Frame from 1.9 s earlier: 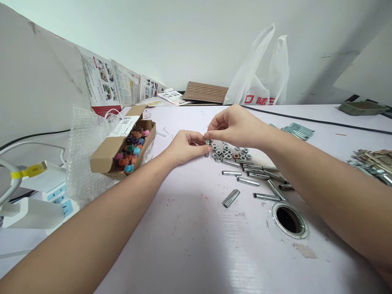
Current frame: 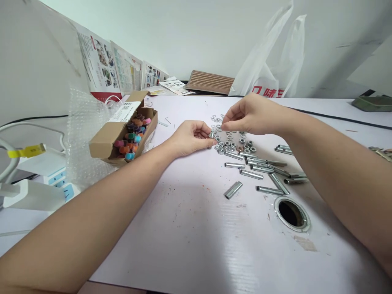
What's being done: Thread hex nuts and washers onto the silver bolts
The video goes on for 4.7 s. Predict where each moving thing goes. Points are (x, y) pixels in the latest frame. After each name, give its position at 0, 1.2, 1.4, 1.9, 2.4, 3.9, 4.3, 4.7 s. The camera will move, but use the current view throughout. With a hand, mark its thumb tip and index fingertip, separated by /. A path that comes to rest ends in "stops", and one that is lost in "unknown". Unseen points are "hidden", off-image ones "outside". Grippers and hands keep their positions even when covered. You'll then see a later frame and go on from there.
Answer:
silver hex nut: (219, 127) (211, 132) (212, 133) (214, 129) (219, 131) (212, 136) stops
right hand: (223, 131)/(224, 131) (211, 135)/(215, 135) (218, 137)/(211, 140) (210, 140)/(215, 130) (223, 137)/(220, 131) (214, 140)/(220, 141) (214, 141)/(222, 143) (214, 142)/(218, 141)

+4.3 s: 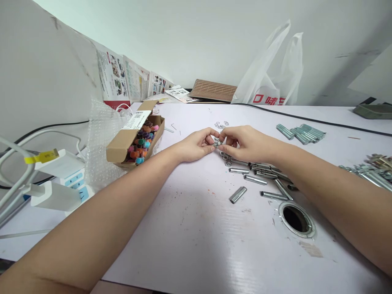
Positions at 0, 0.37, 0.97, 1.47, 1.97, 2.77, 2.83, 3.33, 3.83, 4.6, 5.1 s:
silver bolt with sleeve: (215, 143) (215, 140) (214, 134) (215, 134) (215, 135) (215, 133) (215, 133) (214, 133) (220, 127) (241, 127) (329, 171)
silver hex nut: (218, 142) (217, 140) (219, 134) (221, 133) (221, 134) (220, 132) (221, 132) (220, 134) (223, 127) (249, 125) hidden
left hand: (216, 150)/(220, 139) (218, 149)/(220, 139) (214, 139)/(215, 132) (214, 134)/(213, 129) (215, 132)/(213, 129) (213, 129)/(209, 127) (213, 130)/(210, 127) (216, 133)/(214, 129) (218, 132)/(220, 128) (231, 143)/(234, 125) (223, 144)/(230, 134)
right hand: (218, 147)/(226, 149) (219, 148)/(222, 147) (219, 134)/(230, 152) (221, 130)/(227, 145) (225, 125)/(225, 141) (226, 123)/(224, 136) (223, 130)/(222, 130) (222, 134)/(230, 146) (220, 122)/(227, 145) (251, 122)/(263, 134) (338, 183)/(355, 186)

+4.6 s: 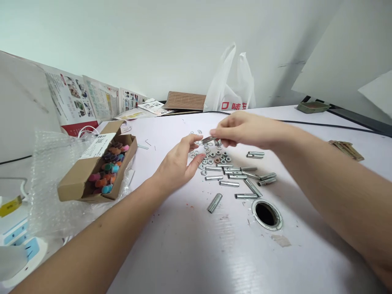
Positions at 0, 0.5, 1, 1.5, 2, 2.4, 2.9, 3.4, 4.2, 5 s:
silver bolt with sleeve: (207, 140) (287, 165) hidden hidden hidden hidden hidden hidden hidden hidden
silver bolt: hidden (221, 136) (221, 136) (218, 136) (219, 136) (195, 144) (185, 150) (186, 149) stops
left hand: (201, 156)/(201, 138) (196, 157)/(200, 146) (193, 155)/(198, 146) (188, 152)/(193, 145) (190, 152)/(194, 146) (193, 142)/(193, 140) (187, 146)/(185, 145) (191, 155)/(188, 154) (190, 157)/(188, 156) (193, 157)/(192, 155)
right hand: (214, 134)/(227, 143) (294, 174)/(306, 175) (266, 152)/(276, 151) (219, 141)/(227, 141) (220, 138)/(230, 138) (200, 153)/(204, 158) (208, 149)/(212, 153) (215, 167)/(219, 166) (192, 143)/(191, 145) (187, 141)/(191, 143)

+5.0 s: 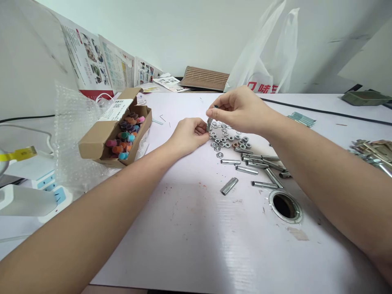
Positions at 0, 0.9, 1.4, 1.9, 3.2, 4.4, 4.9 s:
silver metal sleeve: (211, 118) (207, 125) stops
small silver washer: hidden hidden hidden hidden (217, 115) (206, 117) (209, 124)
left hand: (209, 137)/(208, 135) (209, 138)/(209, 136) (214, 132)/(210, 129) (213, 128)/(210, 128) (210, 133)/(208, 125) (213, 133)/(208, 132) (212, 134)/(209, 129)
right hand: (209, 116)/(211, 120) (218, 113)/(219, 101) (242, 132)/(244, 131) (238, 135)/(244, 135) (219, 117)/(225, 119) (203, 118)/(219, 124) (216, 115)/(227, 122)

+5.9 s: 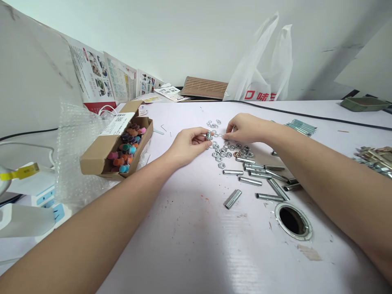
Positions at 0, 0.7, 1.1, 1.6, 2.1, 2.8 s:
silver hex nut: hidden (226, 137) (208, 133) (207, 135) stops
left hand: (213, 144)/(214, 136) (214, 144)/(214, 136) (214, 144)/(211, 142) (213, 146)/(212, 144) (214, 146)/(210, 145) (213, 145)/(209, 145)
right hand: (225, 138)/(229, 138) (230, 143)/(233, 143) (214, 136)/(208, 137) (207, 137)/(211, 133) (216, 136)/(210, 138) (210, 124)/(219, 143)

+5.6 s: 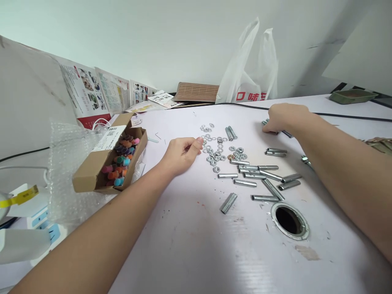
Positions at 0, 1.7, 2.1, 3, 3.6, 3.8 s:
silver bolt: (265, 123) (195, 143) stops
silver metal sleeve: hidden hidden (201, 132) (196, 144) stops
small silver washer: hidden hidden hidden (204, 142) (203, 135) (191, 139)
left hand: (203, 138)/(202, 152) (202, 147)/(201, 150) (203, 149)/(200, 152) stops

